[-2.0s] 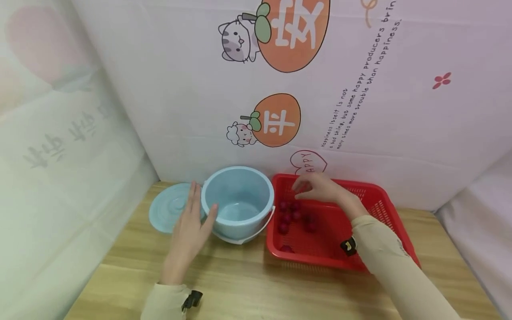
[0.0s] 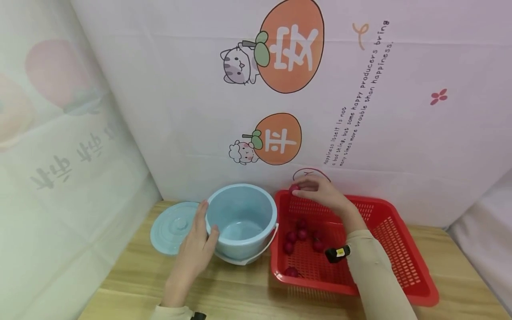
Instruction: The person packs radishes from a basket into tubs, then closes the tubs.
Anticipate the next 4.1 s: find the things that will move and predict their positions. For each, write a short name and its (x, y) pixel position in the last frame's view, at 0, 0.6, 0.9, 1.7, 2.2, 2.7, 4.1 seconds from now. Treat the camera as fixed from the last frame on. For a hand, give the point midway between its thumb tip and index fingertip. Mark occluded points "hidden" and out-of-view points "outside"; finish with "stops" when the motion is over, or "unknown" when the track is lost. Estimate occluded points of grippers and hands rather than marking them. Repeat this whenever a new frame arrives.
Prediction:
small red radish: (294, 189) (279, 187) (261, 193) (250, 203) (248, 212) (250, 222) (256, 232)
right hand: (298, 189) (284, 189) (268, 195) (255, 203) (252, 213) (255, 225) (252, 226)

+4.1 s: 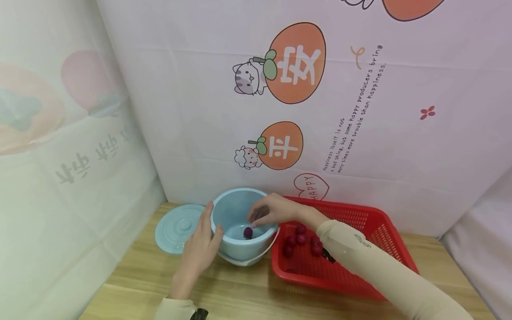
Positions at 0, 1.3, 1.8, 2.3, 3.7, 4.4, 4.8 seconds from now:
right hand: (256, 225) (258, 211) (260, 209) (268, 205) (317, 218) (318, 236) (318, 238)

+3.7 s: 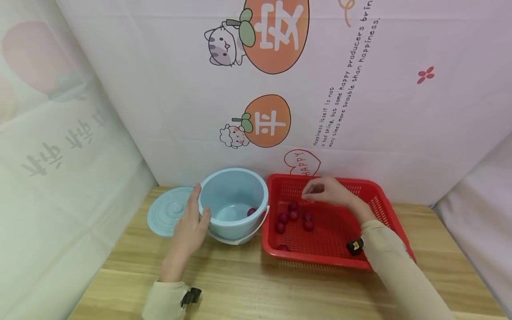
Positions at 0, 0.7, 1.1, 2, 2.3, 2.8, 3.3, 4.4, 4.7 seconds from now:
small red radish: (307, 217) (307, 215) (306, 215) (304, 206) (298, 200) (292, 187) (283, 184) (262, 188) (254, 188)
right hand: (309, 198) (310, 215) (311, 217) (307, 207) (302, 201) (296, 188) (289, 183) (269, 188) (261, 188)

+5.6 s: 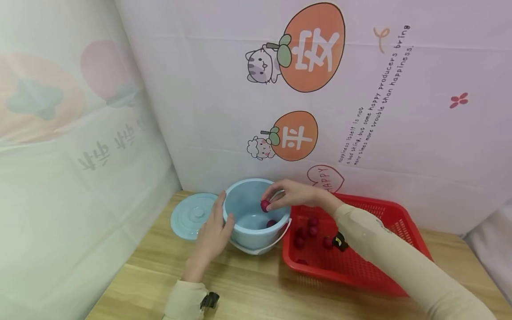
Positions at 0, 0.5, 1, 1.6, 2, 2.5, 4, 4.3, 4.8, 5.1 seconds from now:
small red radish: (265, 205) (265, 209) (264, 218) (263, 228) stops
right hand: (271, 207) (269, 210) (266, 210) (271, 208) (273, 206) (275, 202) (309, 200) (331, 200) (324, 214) (317, 223)

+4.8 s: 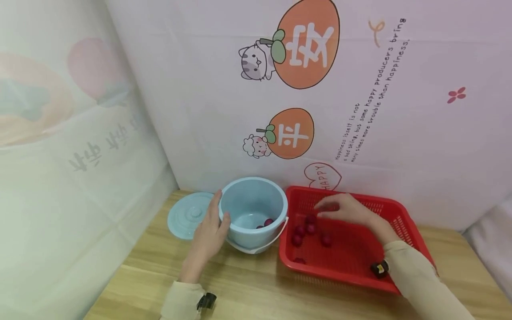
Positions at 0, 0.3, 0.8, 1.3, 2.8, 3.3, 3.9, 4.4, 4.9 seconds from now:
small red radish: (310, 220) (310, 220) (310, 220) (309, 219) (289, 187) (275, 197) (270, 202) (267, 207) hidden
right hand: (321, 213) (315, 221) (313, 222) (312, 222) (292, 189) (279, 198) (273, 206) (270, 210) (269, 213)

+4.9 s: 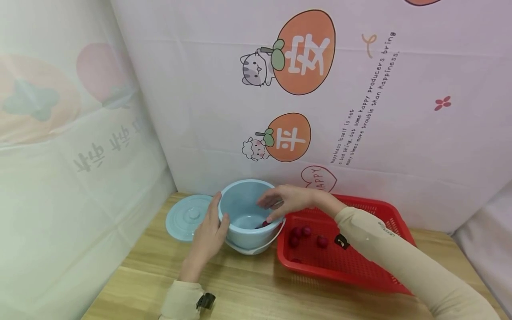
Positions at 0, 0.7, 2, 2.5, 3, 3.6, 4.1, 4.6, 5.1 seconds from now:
small red radish: (322, 241) (322, 241) (322, 241) (322, 241) (322, 241) (322, 239) (323, 239) (322, 237) (317, 211)
right hand: (268, 213) (271, 211) (296, 202) (325, 205) (323, 233) (326, 242) (326, 241) (324, 238) (319, 213)

